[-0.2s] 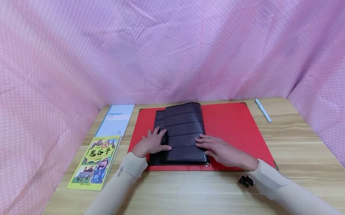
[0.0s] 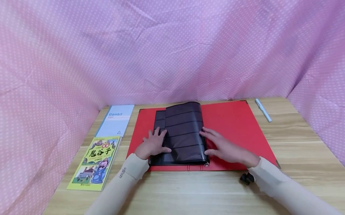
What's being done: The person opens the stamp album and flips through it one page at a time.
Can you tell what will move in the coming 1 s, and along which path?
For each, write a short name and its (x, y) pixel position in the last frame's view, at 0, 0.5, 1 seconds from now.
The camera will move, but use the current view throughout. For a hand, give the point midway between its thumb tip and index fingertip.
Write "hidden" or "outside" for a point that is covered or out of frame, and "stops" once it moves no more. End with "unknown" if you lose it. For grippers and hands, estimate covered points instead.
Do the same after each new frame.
right hand: (201, 145) (198, 141) (193, 142)

